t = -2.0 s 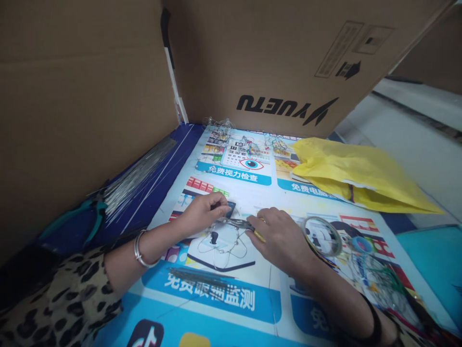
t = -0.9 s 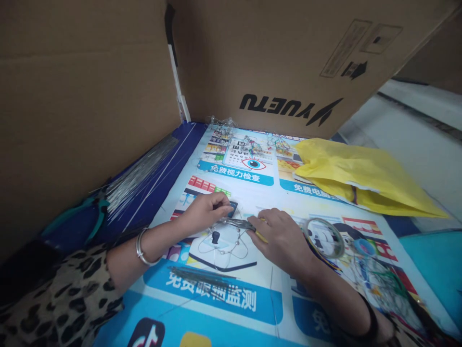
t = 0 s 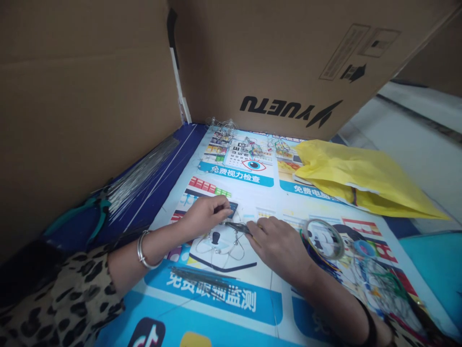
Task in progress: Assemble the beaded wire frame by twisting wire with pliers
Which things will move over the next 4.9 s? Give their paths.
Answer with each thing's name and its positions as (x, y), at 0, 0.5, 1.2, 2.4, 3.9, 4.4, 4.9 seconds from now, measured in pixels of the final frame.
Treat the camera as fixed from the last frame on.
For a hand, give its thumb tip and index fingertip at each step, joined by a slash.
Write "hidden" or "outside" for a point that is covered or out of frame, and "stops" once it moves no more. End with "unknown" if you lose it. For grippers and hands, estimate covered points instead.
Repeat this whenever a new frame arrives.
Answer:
right hand: (250, 234)/(251, 230) (250, 236)/(252, 235) (250, 236)/(252, 236) (251, 236)/(253, 234) (256, 237)/(255, 228) (249, 235)/(243, 227) (249, 235)/(240, 225)

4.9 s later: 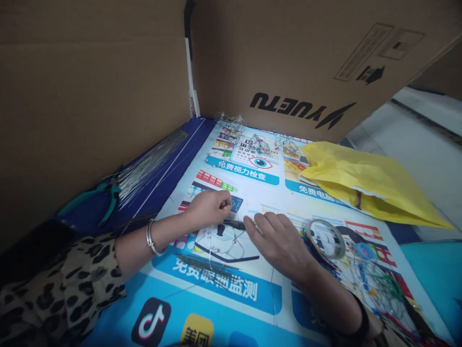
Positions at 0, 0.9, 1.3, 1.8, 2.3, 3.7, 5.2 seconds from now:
left hand: (228, 207)/(227, 210) (226, 210)/(226, 212) (226, 210)/(227, 213) (226, 210)/(227, 213) (226, 210)/(227, 213) (229, 209)/(229, 215) (228, 214)/(226, 220)
right hand: (254, 229)/(245, 219) (253, 230)/(246, 221) (250, 231)/(247, 224) (253, 231)/(244, 221) (253, 232)/(244, 221) (256, 233)/(249, 224) (260, 236)/(254, 232)

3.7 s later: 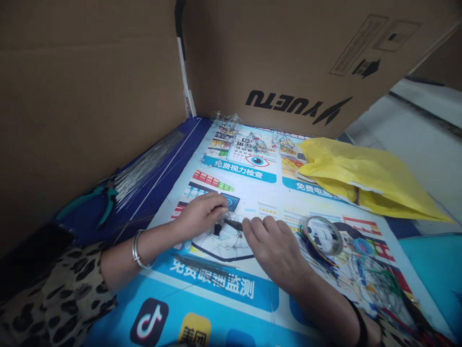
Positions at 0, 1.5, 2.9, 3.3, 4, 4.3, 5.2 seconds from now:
right hand: (252, 232)/(246, 223) (256, 235)/(251, 230) (256, 236)/(251, 228) (252, 233)/(251, 230) (254, 233)/(249, 225) (253, 233)/(247, 223) (255, 235)/(246, 223)

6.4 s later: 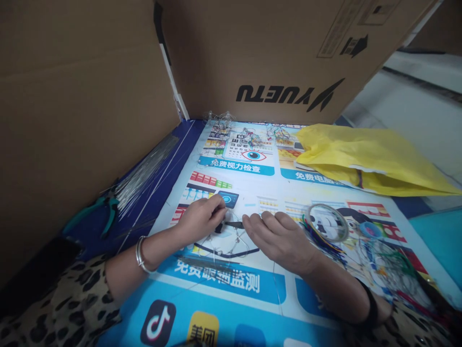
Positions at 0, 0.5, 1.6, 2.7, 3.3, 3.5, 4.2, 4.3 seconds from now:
yellow-handled pliers: (243, 226) (241, 225) (242, 227) (246, 235) (246, 235) (246, 235) (248, 229) (248, 229)
left hand: (222, 210)/(221, 213) (223, 210)/(222, 213) (222, 212)/(222, 215) (222, 216)/(220, 220) stops
right hand: (254, 231)/(245, 221) (252, 230)/(243, 220) (258, 229)/(252, 231) (260, 239)/(254, 237) (259, 238)/(254, 237) (258, 238)/(255, 238) (250, 234)/(251, 229) (250, 234)/(250, 230)

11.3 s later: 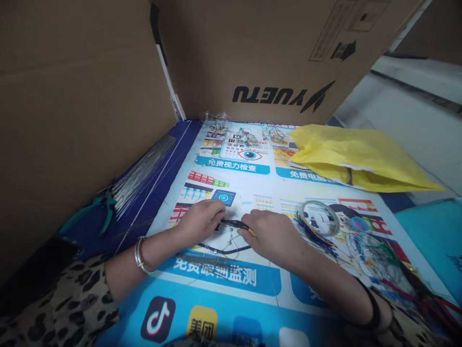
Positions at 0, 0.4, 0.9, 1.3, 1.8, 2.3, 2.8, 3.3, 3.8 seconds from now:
right hand: (241, 229)/(246, 229) (243, 231)/(250, 232) (244, 229)/(251, 232) (243, 229)/(250, 231) (245, 231)/(251, 232) (246, 231)/(252, 232) (247, 233)/(251, 236) (250, 237)/(250, 236) (251, 236)/(253, 236)

